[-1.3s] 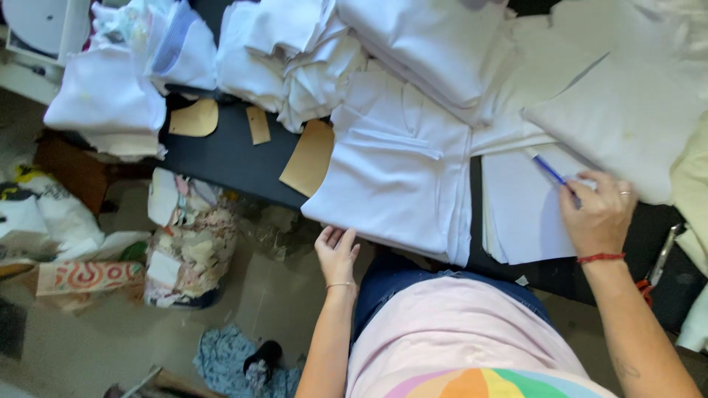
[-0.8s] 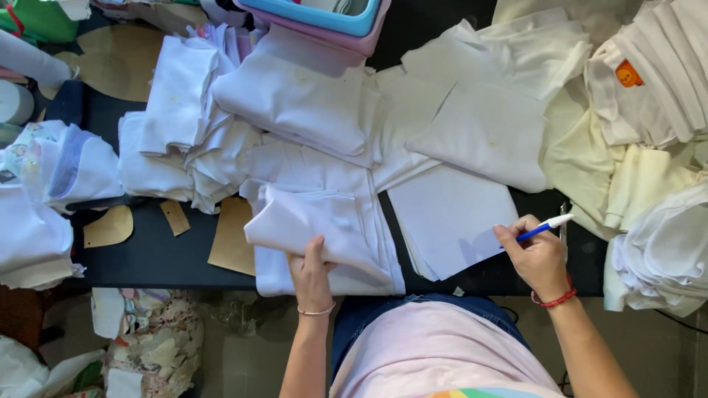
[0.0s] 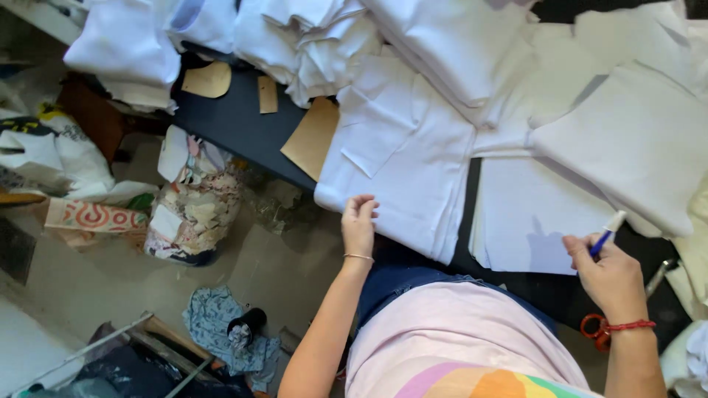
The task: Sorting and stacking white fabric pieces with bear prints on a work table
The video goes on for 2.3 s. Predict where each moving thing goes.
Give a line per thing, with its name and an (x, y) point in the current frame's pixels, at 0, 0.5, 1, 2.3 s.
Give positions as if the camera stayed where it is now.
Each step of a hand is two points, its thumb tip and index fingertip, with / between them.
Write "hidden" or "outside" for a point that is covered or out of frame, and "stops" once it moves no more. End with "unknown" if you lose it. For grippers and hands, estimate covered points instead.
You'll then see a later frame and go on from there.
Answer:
blue and white pen: (604, 238) (476, 176) (328, 182) (252, 144)
small stack of white fabric cutouts: (122, 53) (122, 53) (122, 53) (174, 98)
left hand: (373, 205)/(372, 200) (295, 210)/(294, 206) (106, 86)/(108, 88) (113, 97)/(118, 75)
right hand: (569, 240)/(575, 267) (463, 200)/(472, 205) (295, 176)/(296, 189) (225, 123)/(244, 115)

